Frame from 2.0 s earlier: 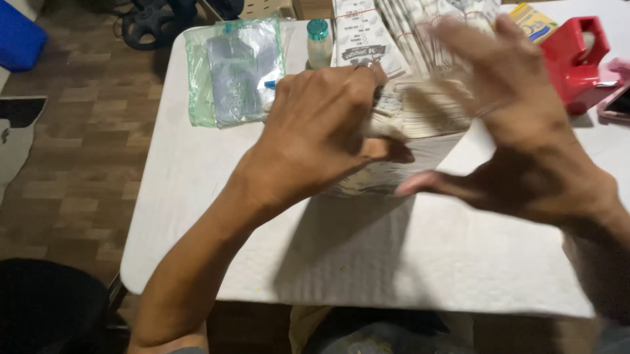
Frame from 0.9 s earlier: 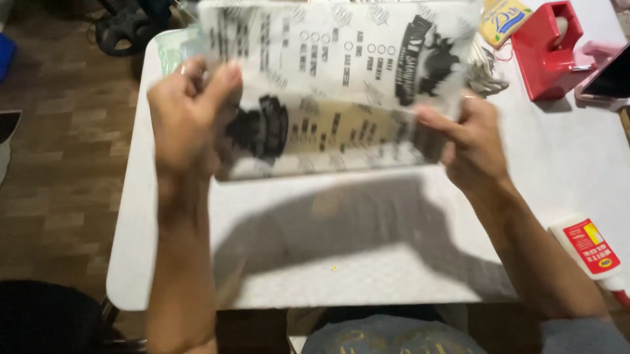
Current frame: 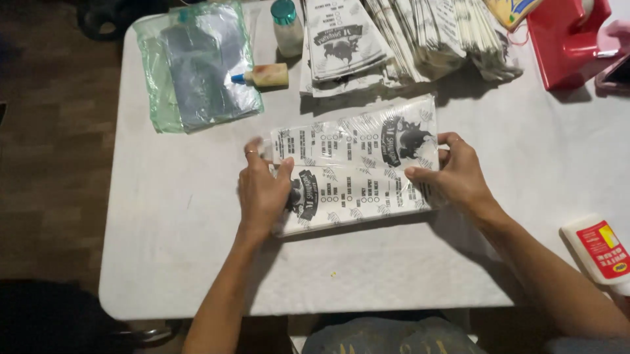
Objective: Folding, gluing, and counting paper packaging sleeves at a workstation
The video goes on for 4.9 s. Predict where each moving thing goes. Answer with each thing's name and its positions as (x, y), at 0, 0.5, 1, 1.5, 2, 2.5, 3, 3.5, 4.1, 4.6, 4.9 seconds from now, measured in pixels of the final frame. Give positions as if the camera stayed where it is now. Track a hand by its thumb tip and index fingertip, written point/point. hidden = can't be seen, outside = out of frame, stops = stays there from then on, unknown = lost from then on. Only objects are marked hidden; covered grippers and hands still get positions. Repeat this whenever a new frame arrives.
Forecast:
clear plastic pack of printed paper sleeves: (354, 165) (352, 168) (344, 166) (337, 166) (362, 209) (383, 282) (459, 198) (441, 194) (411, 169) (410, 163) (418, 147)
left hand: (291, 160)/(255, 136) (339, 178)/(345, 147) (342, 180)/(340, 140) (287, 143)/(282, 107) (291, 218)/(296, 193) (332, 334)/(339, 318) (411, 211)/(398, 138) (422, 197)/(434, 43) (423, 180)/(432, 21) (423, 134)/(398, 106) (435, 98)/(435, 29)
right hand: (402, 178)/(422, 147) (384, 164)/(403, 109) (364, 178)/(385, 117) (365, 190)/(378, 124) (335, 338)/(310, 265) (395, 349)/(385, 348) (527, 175)/(601, 112) (423, 248)/(492, 107) (404, 196)/(449, 65) (428, 134)/(477, 106) (439, 130)/(483, 31)

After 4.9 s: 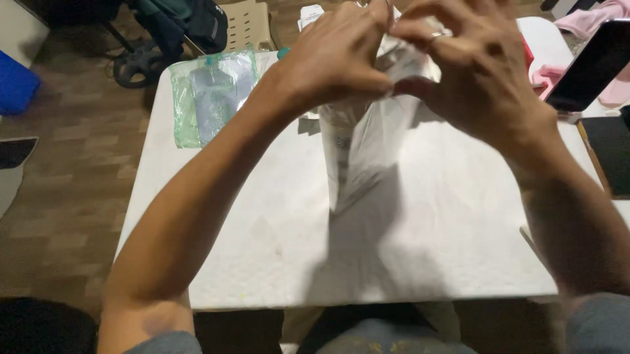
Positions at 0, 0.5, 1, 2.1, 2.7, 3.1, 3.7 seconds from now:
clear plastic pack of printed paper sleeves: (372, 118) (399, 133) (406, 134) (402, 132) (410, 135) (416, 131) (417, 132)
left hand: (383, 89)/(377, 44) (419, 106)/(389, 78) (418, 120)/(411, 70) (422, 117)/(405, 86) (429, 125)/(412, 78) (428, 136)/(413, 80) (386, 146)/(401, 69)
right hand: (379, 98)/(396, 37) (414, 134)/(439, 71) (468, 109)/(473, 68) (395, 141)/(415, 92) (436, 115)/(444, 73) (498, 91)/(509, 73) (438, 117)/(443, 85)

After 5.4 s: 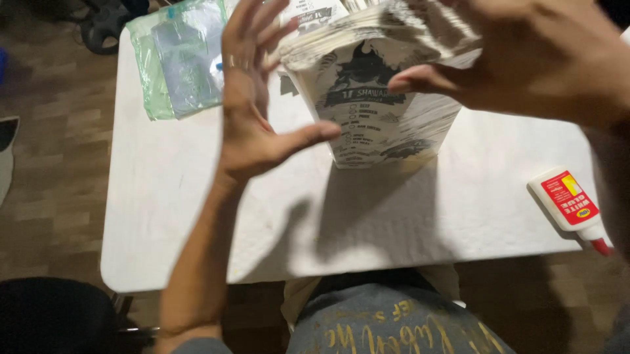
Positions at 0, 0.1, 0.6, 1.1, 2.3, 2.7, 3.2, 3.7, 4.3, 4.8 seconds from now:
clear plastic pack of printed paper sleeves: hidden (375, 97) (440, 64) (415, 72) (390, 78) (385, 76) (390, 88) (416, 93) (428, 88) (434, 84)
left hand: (339, 127)/(273, 18) (342, 134)/(299, 69) (337, 151)/(338, 132) (338, 161)/(332, 137) (323, 155)/(324, 142) (345, 157)/(333, 115) (407, 149)/outside (417, 90)/(408, 30) (422, 98)/(436, 24) (415, 81)/(424, 44)

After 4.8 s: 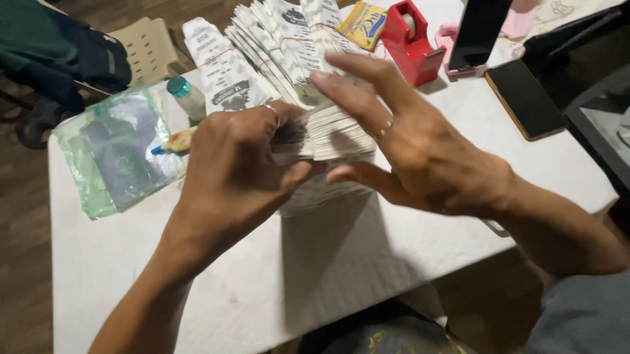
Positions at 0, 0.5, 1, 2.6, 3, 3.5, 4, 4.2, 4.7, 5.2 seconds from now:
clear plastic pack of printed paper sleeves: (320, 159) (276, 181) (266, 177) hidden hidden (292, 124) (299, 155) (299, 154) (285, 153) (311, 138)
left hand: (303, 160)/(301, 130) (249, 183)/(245, 136) (250, 179)/(250, 138) (112, 51)/(100, 47) outside outside/(256, 324) (312, 149)/(276, 111) (294, 164)/(274, 129) (261, 164)/(231, 138) (259, 163)/(244, 143)
right hand: (330, 178)/(316, 94) (439, 35)/(439, 36) (344, 150)/(305, 122) unknown

